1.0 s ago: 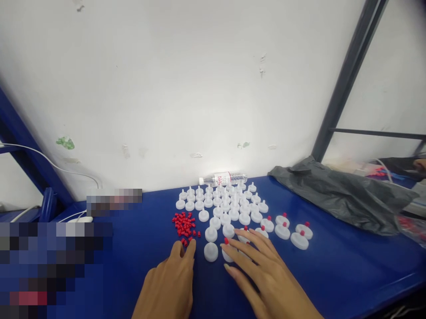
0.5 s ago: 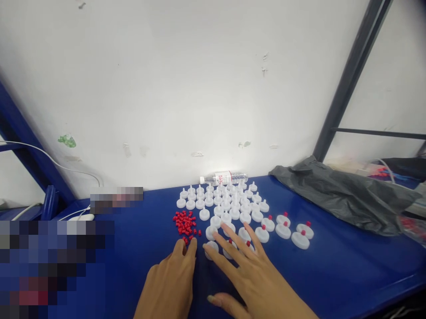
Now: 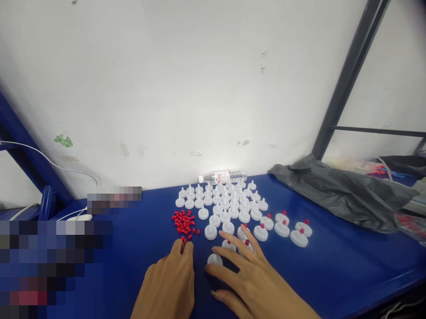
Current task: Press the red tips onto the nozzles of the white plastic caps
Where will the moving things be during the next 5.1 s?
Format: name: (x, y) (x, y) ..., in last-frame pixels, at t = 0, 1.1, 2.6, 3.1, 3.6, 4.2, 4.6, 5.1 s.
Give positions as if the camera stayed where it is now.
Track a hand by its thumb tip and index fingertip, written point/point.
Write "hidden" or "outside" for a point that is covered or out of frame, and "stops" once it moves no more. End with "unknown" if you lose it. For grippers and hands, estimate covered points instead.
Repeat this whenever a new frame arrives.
white nozzle cap: (215, 261) (228, 262) (238, 254) (290, 247) (306, 242) stops
white nozzle cap with red tip: (244, 232) (244, 232) (243, 231) (257, 222) stops
white nozzle cap with red tip: (260, 232) (260, 232) (260, 232) (270, 230) (277, 224) (284, 217) stops
white nozzle cap with red tip: (266, 222) (266, 222) (266, 222) (267, 213) (272, 209) stops
white nozzle cap: hidden hidden hidden hidden (263, 203) (262, 203) (261, 193) (219, 220)
small red tip: (184, 241) (213, 264) (229, 245) hidden hidden (309, 235) stops
left hand: (178, 261)/(188, 257) (205, 265)/(215, 268) (187, 258)/(194, 264) unknown
right hand: (215, 294)/(210, 273) (243, 278)/(224, 277) (235, 282)/(223, 250) (273, 247)/(262, 226) (290, 224)/(281, 215) (261, 199)/(260, 202) (264, 188)/(264, 192) (216, 228)/(214, 214)

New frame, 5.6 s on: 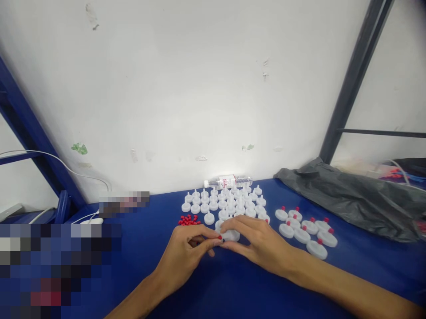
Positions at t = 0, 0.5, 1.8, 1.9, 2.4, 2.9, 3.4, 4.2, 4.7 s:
white nozzle cap: (230, 234) (224, 251) (276, 205) stops
white nozzle cap: hidden hidden (262, 194) (259, 188) (230, 231) (232, 233) (229, 238) (237, 210) (264, 218)
white nozzle cap: hidden hidden hidden hidden hidden hidden hidden (256, 191) (265, 197)
small red tip: (220, 237) (226, 261) hidden hidden (278, 200) stops
small red tip: hidden hidden hidden (204, 226) (216, 233) (216, 232) (220, 222) (226, 207) hidden
left hand: (222, 239)/(221, 243) (235, 273)/(239, 259) (201, 231)/(205, 231) (202, 228)/(207, 226) (217, 235)/(217, 235) (218, 236)/(218, 236) (217, 241)/(213, 260) (206, 228)/(210, 233) (195, 238)/(195, 241)
right hand: (225, 246)/(220, 234) (229, 255)/(224, 257) (264, 190)/(264, 192) (260, 186)/(261, 187) (224, 249)/(224, 229) (226, 254)/(223, 234) (228, 253)/(226, 254) (235, 212)/(225, 201) (258, 195)/(260, 196)

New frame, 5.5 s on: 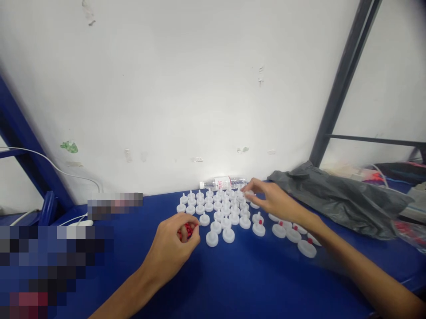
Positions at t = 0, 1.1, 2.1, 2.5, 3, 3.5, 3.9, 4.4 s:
white nozzle cap: (249, 195) (218, 237) (255, 210) stops
white nozzle cap: hidden hidden hidden (257, 216) (244, 203) (226, 239) (224, 234) (220, 237)
small red tip: (198, 224) (212, 240) (257, 203) hidden hidden hidden hidden hidden
small red tip: hidden hidden hidden hidden (201, 224) (208, 232) (213, 238) hidden
left hand: (199, 228)/(200, 229) (207, 242)/(213, 251) (193, 235)/(194, 235) (195, 233)/(195, 236) (200, 226)/(202, 226) (211, 244)/(220, 239) (212, 241)/(217, 236) (211, 244)/(210, 259)
right hand: (247, 196)/(244, 195) (218, 251)/(221, 249) (253, 207)/(255, 209) (258, 215)/(258, 213) (248, 204)/(248, 204) (220, 257)/(220, 236) (221, 252)/(221, 232) (221, 257)/(218, 247)

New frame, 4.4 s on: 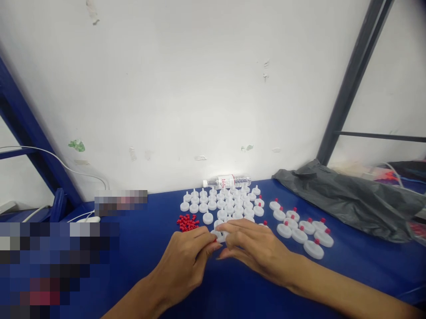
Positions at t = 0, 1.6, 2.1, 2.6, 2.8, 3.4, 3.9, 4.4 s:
white nozzle cap: (224, 236) (259, 202) hidden hidden hidden hidden hidden hidden
white nozzle cap: (256, 191) (256, 190) (238, 202) (238, 207) (238, 213) (224, 227) (224, 231) (226, 240)
small red tip: hidden hidden hidden (213, 226) (213, 227) (214, 227) (214, 232) (215, 238)
left hand: (215, 242)/(214, 257) (205, 232)/(212, 228) (206, 228)/(211, 224) (210, 233)/(216, 227) (210, 231)/(215, 226) (209, 235)/(217, 230) (212, 238)/(219, 234) (211, 241)/(214, 255)
right hand: (225, 256)/(222, 246) (256, 189)/(253, 190) (237, 210)/(232, 203) (239, 211)/(232, 208) (238, 219)/(235, 210) (229, 239)/(225, 228) (226, 240)/(223, 232) (231, 249)/(225, 251)

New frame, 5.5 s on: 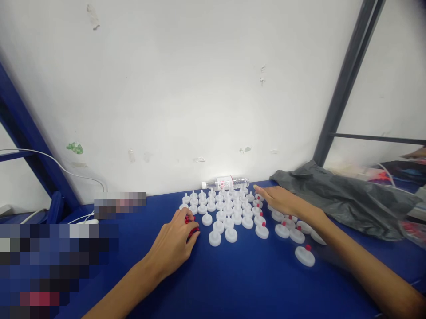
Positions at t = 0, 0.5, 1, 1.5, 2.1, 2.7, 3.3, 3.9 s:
white nozzle cap: (250, 198) (249, 192) (232, 220) (229, 237) (220, 226) (223, 229) (226, 236) hidden
small red tip: hidden (201, 222) (210, 220) (208, 218) (211, 223) (214, 230) (213, 236) hidden
left hand: (196, 230)/(200, 230) (199, 225)/(206, 221) (205, 228)/(212, 221) (203, 226)/(211, 220) (206, 229)/(214, 223) (210, 235)/(220, 234) (212, 239)/(211, 258) (193, 218)/(198, 220)
right hand: (255, 187)/(258, 197) (251, 192)/(248, 197) (232, 225)/(224, 218) (240, 247)/(230, 245) (230, 234)/(225, 227) (230, 241)/(223, 237) (237, 245)/(230, 258) (258, 185)/(247, 181)

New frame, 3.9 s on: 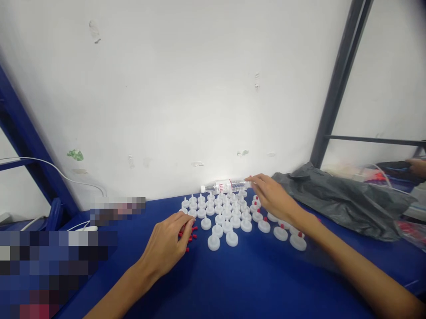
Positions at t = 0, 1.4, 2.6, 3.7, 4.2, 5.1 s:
white nozzle cap: (245, 208) (245, 207) (220, 234) (259, 190) hidden hidden
small red tip: hidden (194, 231) (209, 232) (251, 178) hidden hidden
left hand: (192, 222)/(197, 225) (194, 233)/(197, 235) (209, 235)/(213, 231) (193, 231)/(197, 233) (194, 228)/(198, 228) (195, 232)/(197, 232)
right hand: (255, 188)/(245, 184) (245, 204)/(243, 208) (225, 244)/(222, 240) (254, 189)/(248, 185) (263, 191)/(275, 206) (244, 216)/(242, 216)

